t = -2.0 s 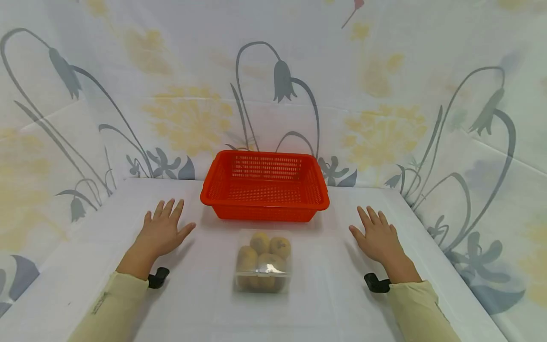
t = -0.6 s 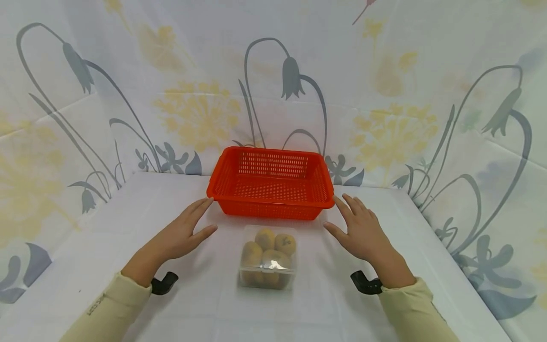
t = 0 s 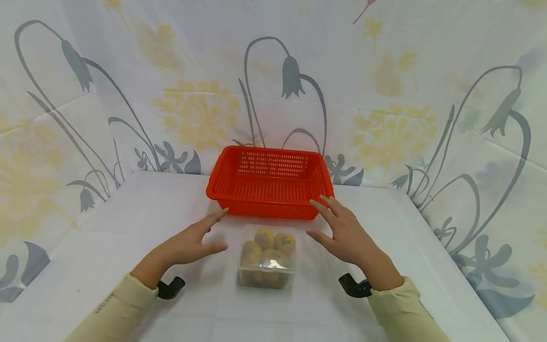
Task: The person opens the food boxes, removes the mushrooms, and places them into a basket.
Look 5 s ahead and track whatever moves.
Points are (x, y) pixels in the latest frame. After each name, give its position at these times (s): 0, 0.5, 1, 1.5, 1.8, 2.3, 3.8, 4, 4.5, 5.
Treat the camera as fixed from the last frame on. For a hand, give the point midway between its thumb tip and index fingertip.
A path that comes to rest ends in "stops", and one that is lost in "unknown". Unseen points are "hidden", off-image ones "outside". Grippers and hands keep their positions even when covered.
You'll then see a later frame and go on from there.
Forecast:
left hand: (232, 226) (243, 237) (246, 243) (252, 250) (255, 253) (257, 251) (259, 246) (259, 246) (263, 242) (264, 240)
right hand: (311, 217) (297, 223) (286, 227) (272, 242) (266, 253) (264, 256) (265, 255) stops

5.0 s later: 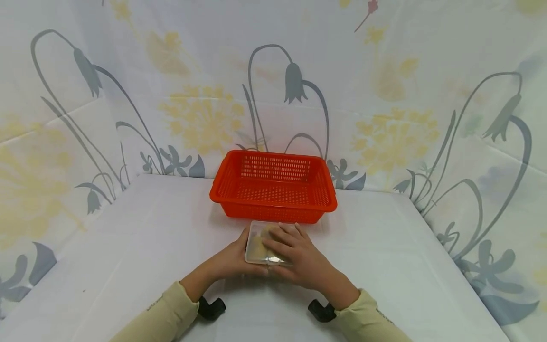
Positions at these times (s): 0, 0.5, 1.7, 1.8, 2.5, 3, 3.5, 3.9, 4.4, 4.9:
right hand: (269, 254) (267, 256) (267, 255) (268, 253) (269, 249) (274, 231) (289, 210) (302, 197) (304, 197) (302, 205)

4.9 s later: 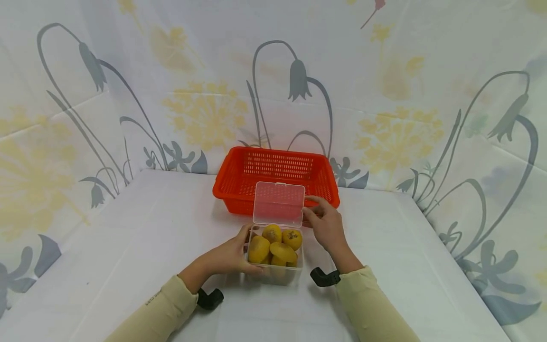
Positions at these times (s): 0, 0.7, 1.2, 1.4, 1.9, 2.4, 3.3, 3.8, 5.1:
yellow mushroom: (282, 254) (282, 254) (282, 254) (282, 254) (282, 254) (282, 254) (278, 251) (278, 251) (283, 240)
right hand: (304, 202) (302, 205) (303, 209) (302, 210) (291, 221) (283, 233) (274, 250) (274, 251) (285, 231)

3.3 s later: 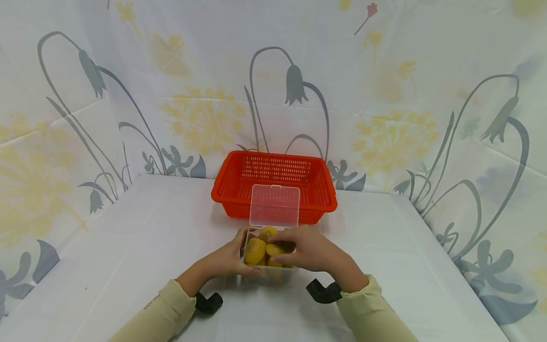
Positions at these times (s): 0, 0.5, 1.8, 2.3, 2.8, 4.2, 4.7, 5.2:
yellow mushroom: (276, 253) (275, 253) (280, 241) (289, 220) (300, 202) (320, 190) (314, 188) (308, 191)
right hand: (272, 252) (272, 253) (282, 233) (297, 215) (312, 199) (331, 186) (321, 184) (312, 189)

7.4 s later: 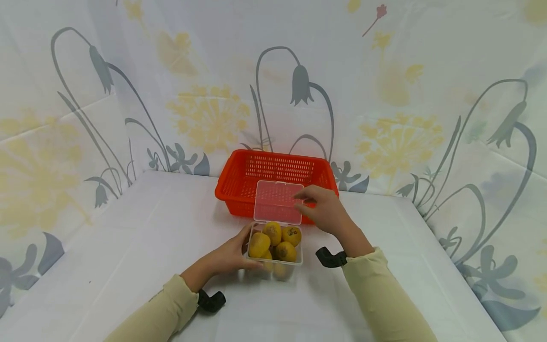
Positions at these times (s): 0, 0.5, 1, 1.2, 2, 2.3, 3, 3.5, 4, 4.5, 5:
yellow mushroom: (259, 245) (259, 245) (259, 245) (259, 244) (259, 245) (261, 238) (266, 228) (275, 210) (287, 190) (298, 176) (305, 169)
right hand: (296, 203) (276, 218) (260, 234) (258, 240) (255, 250) (257, 241) (265, 224) (277, 205) (293, 186) (309, 170) (319, 162)

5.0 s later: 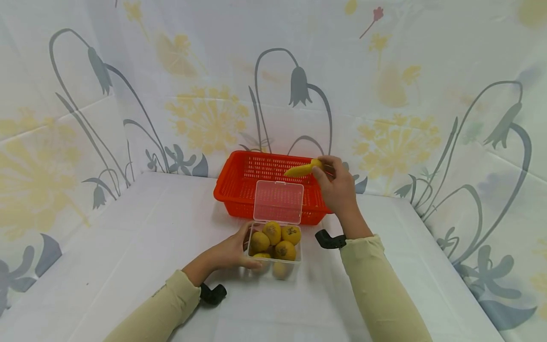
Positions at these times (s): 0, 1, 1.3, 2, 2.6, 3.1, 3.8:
yellow mushroom: (303, 170) (306, 175) (307, 180) (303, 191) (306, 203) stops
right hand: (317, 163) (319, 171) (317, 176) (311, 188) (312, 189) (312, 189) (299, 200)

